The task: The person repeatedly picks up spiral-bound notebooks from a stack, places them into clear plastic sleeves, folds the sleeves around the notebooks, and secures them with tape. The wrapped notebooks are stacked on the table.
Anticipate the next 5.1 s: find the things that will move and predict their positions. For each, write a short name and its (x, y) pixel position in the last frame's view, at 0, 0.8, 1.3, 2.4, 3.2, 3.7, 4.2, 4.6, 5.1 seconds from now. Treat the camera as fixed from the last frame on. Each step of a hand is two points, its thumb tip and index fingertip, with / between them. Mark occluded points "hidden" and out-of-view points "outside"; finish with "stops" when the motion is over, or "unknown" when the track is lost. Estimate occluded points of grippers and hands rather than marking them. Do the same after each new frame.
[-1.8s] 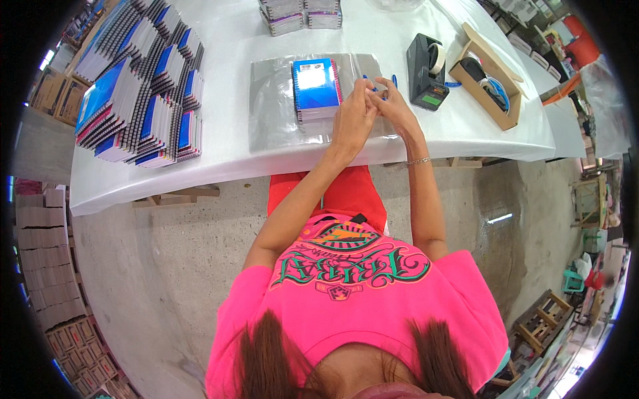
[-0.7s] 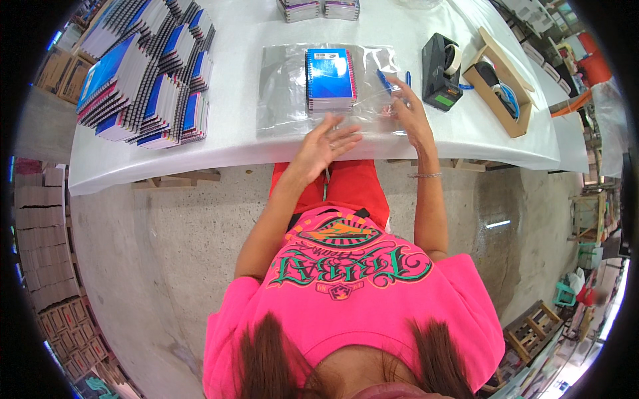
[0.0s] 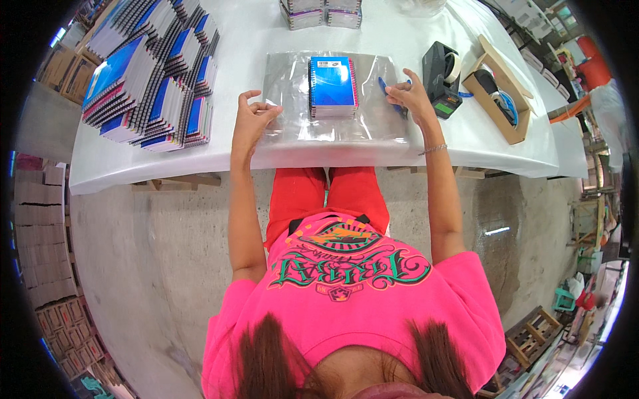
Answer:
left hand: (282, 102)/(256, 92) (301, 64)/(296, 72) (319, 58)/(310, 61) (317, 79)/(318, 74) (335, 103)/(333, 68) (341, 107)/(338, 70) (340, 106)/(337, 68) (334, 91)/(328, 67) (331, 91)/(327, 70)
right hand: (385, 83)/(398, 73) (367, 72)/(368, 79) (350, 68)/(352, 79) (342, 71)/(348, 75) (345, 71)/(348, 77) (343, 71)/(347, 80) (348, 91)/(342, 73) (334, 96)/(334, 65) (461, 87)/(466, 95)

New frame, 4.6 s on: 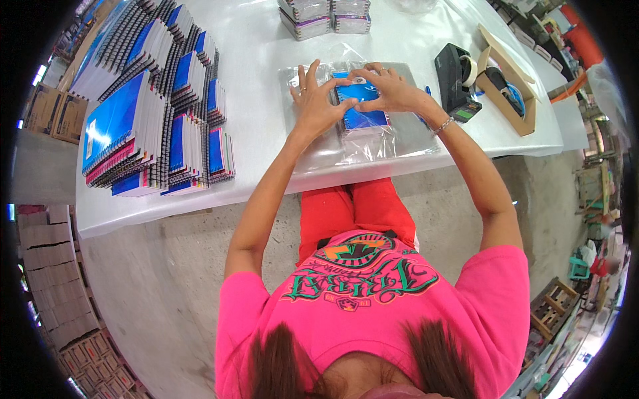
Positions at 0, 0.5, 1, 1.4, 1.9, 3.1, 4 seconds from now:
piece of clear tape: hidden hidden (474, 99) (481, 128) (360, 84) hidden hidden
right hand: (358, 112)/(352, 78) (475, 88)/(477, 93) (479, 95)/(475, 98) (478, 125)/(480, 129) (363, 91)/(369, 91) (372, 85)/(377, 78) (373, 117)/(379, 79)

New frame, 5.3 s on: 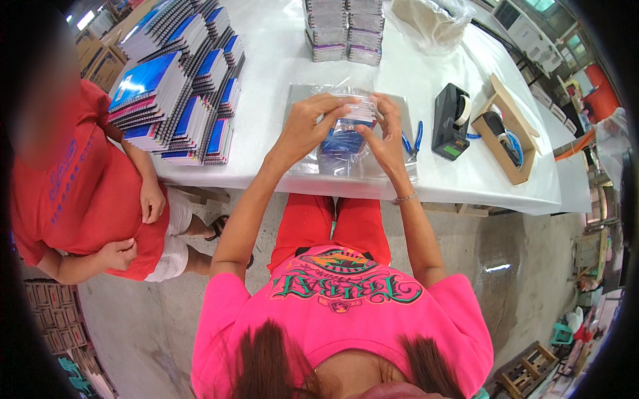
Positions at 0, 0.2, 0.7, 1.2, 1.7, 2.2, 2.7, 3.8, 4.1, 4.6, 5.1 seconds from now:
left hand: (346, 116)/(349, 100) (342, 125)/(324, 88) (342, 122)/(343, 110) (343, 107)/(340, 96) (342, 103)/(343, 98) (342, 115)/(344, 103) (342, 122)/(345, 106) (344, 119)/(345, 110) (340, 126)/(347, 116) (341, 126)/(345, 120) (342, 123)/(343, 124)
right hand: (354, 129)/(373, 97) (356, 132)/(380, 97) (361, 121)/(362, 112) (362, 104)/(365, 90) (361, 108)/(354, 100) (353, 128)/(353, 106) (353, 127)/(354, 107) (354, 126)/(352, 107) (366, 123)/(372, 103) (466, 133)/(461, 141) (470, 145)/(465, 148)

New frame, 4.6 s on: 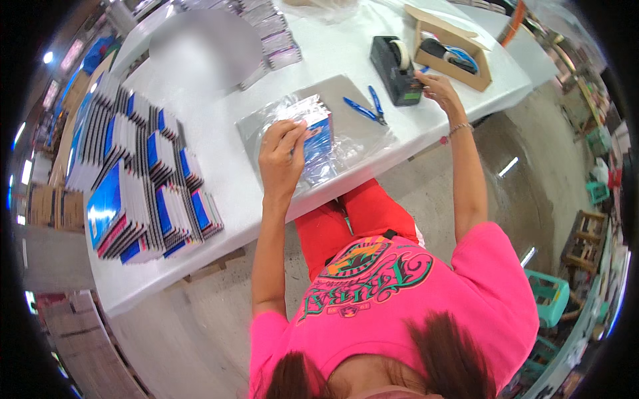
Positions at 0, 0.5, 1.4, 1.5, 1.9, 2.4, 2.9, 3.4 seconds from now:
stack of blue spiral notebooks: (310, 132) (309, 129) (306, 128) (305, 127) (307, 128) (314, 127) (291, 102) (303, 130)
clear plastic wrapping sheet: (313, 139) (312, 137) (309, 135) (308, 135) (309, 135) (319, 141) (295, 93) (304, 134)
piece of clear tape: hidden (422, 85) (309, 126) (309, 127) (311, 128) hidden hidden hidden
left hand: (303, 136)/(304, 128) (302, 132)/(304, 132) (304, 137)/(308, 134) (304, 138)/(308, 135) (308, 147)/(306, 107) (336, 136)/(315, 91) (288, 124)/(253, 100) (312, 142)/(269, 113)
right hand: (415, 72)/(415, 82) (425, 81)/(422, 86) (310, 120)/(320, 132) (310, 121)/(320, 133) (311, 125)/(322, 137) (312, 173)/(326, 181) (310, 113)/(303, 77) (319, 154)/(312, 108)

